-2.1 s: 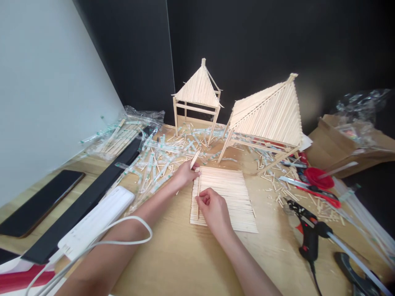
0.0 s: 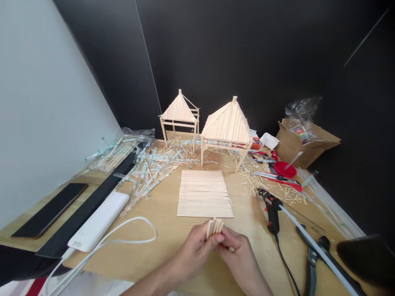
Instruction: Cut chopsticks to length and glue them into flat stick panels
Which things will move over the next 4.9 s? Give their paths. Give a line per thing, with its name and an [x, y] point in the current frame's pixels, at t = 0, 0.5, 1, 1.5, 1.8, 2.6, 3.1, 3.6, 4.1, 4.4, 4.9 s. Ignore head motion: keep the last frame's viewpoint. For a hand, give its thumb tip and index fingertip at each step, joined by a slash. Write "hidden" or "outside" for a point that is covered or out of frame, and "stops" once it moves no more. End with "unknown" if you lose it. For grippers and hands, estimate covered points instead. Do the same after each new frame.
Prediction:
bundle of wooden chopsticks: [215, 229] [214, 243] [218, 240] [217, 241] [209, 241] [218, 229] [216, 239] [214, 249] [212, 246] [218, 237] [220, 241]
left hand: [222, 233]/[234, 242] [221, 245]/[232, 259] [225, 244]/[238, 249] [220, 248]/[229, 252] [220, 240]/[227, 251] [217, 241]/[219, 254] unknown
right hand: [210, 241]/[209, 242] [213, 250]/[211, 254] [208, 245]/[203, 228] [208, 240]/[202, 239] [205, 219]/[212, 239] [210, 227]/[206, 228] [235, 259]/[231, 244] [258, 269]/[247, 268] [254, 262]/[244, 258] [229, 236]/[226, 221] [218, 237]/[213, 229]

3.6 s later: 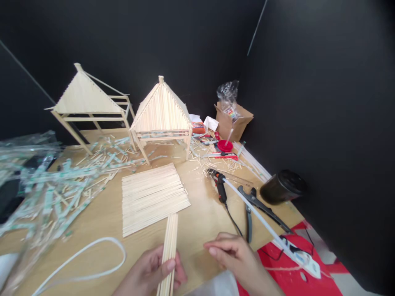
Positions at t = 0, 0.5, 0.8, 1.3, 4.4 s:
bundle of wooden chopsticks: [169, 257] [167, 255] [170, 243] [171, 248] [153, 290]
left hand: [179, 261]/[180, 270] [177, 248]/[181, 255] [177, 249]/[182, 259] [172, 258]/[181, 266] [165, 286]/[171, 291]
right hand: [211, 248]/[204, 252] [209, 243]/[202, 243] [178, 238]/[176, 221] [163, 250]/[157, 244] unknown

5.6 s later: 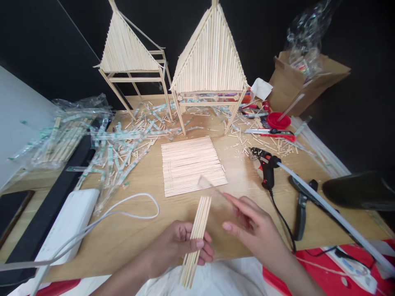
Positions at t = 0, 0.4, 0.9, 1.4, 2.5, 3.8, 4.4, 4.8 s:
bundle of wooden chopsticks: [196, 240] [193, 238] [197, 220] [202, 212] [202, 213] [201, 213] [203, 215] [206, 211]
clear plastic ruler: [225, 201] [219, 180] [236, 176] [243, 180] [228, 206] [216, 213] [213, 219] [244, 200]
left hand: [207, 242]/[212, 242] [206, 244]/[209, 245] [201, 232]/[198, 235] [200, 219]/[202, 201] [213, 225]/[209, 201] [222, 230]/[209, 201] stops
right hand: [224, 219]/[220, 196] [207, 202]/[210, 205] [216, 194]/[218, 198] [223, 196]/[225, 198] [227, 209]/[222, 198] [220, 214]/[212, 207] [218, 215]/[212, 208] [238, 207]/[236, 201]

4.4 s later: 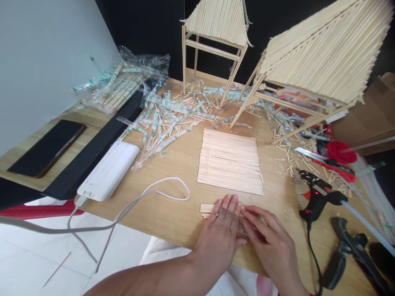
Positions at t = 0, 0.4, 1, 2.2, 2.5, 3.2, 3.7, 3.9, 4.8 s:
clear plastic ruler: [242, 224] [281, 220] [265, 219] [298, 213] [297, 213] [291, 218] [293, 219] [259, 216] [241, 212]
left hand: [247, 236]/[240, 204] [247, 237]/[240, 204] [246, 235]/[239, 204] [203, 248]/[195, 212] [205, 250]/[196, 213] unknown
right hand: [248, 222]/[243, 213] [272, 224]/[269, 217] [262, 224]/[262, 220] [281, 229]/[278, 219] [280, 230]/[278, 220] [280, 228]/[278, 218] [276, 229]/[275, 220] [258, 223]/[255, 217] [245, 217]/[240, 207]

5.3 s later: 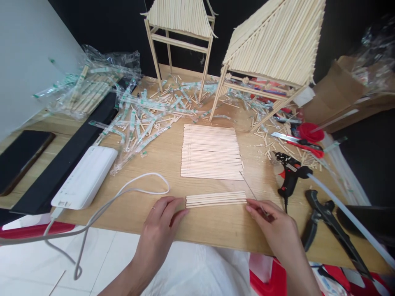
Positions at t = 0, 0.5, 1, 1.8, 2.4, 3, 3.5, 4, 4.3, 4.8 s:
clear plastic ruler: [254, 197] [254, 193] [254, 192] [264, 194] [263, 191] [253, 185] [254, 183] [254, 186] [261, 189] [251, 210]
left hand: [183, 210]/[184, 202] [185, 211]/[188, 209] [185, 210]/[187, 198] [194, 233]/[182, 205] [194, 231]/[184, 202] [200, 212]/[206, 191] [205, 207]/[211, 192] [204, 209]/[211, 194] [214, 210]/[220, 195] [231, 207]/[239, 193]
right hand: [250, 206]/[248, 202] [249, 202]/[249, 201] [248, 202]/[248, 199] [256, 205]/[257, 192] [254, 202]/[256, 190] [249, 196]/[249, 185] [252, 193]/[248, 186] [253, 195]/[250, 188] [259, 198]/[260, 187] [252, 232]/[255, 209]

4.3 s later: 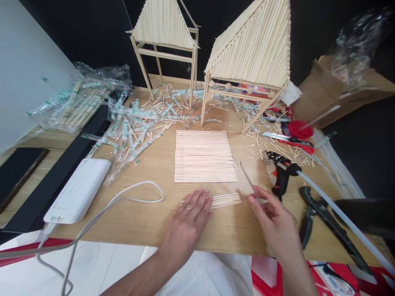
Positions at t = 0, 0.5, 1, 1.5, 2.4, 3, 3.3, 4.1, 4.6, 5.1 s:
clear plastic ruler: [253, 190] [245, 212] [240, 215] [239, 214] [238, 215] [238, 215] [238, 215] [241, 223] stops
left hand: [207, 214]/[213, 199] [225, 210]/[232, 196] [224, 210]/[232, 197] [221, 211]/[229, 198] [223, 210]/[230, 200] [223, 209]/[230, 197] [232, 213]/[240, 196] [230, 211]/[237, 192] [230, 211]/[236, 199] [226, 210]/[236, 199]
right hand: [252, 199]/[253, 188] [246, 234]/[249, 211] [244, 232]/[244, 212] [242, 232]/[244, 212] [240, 228]/[243, 211] [241, 228]/[242, 210] [240, 228]/[242, 210] [247, 200]/[239, 191] stops

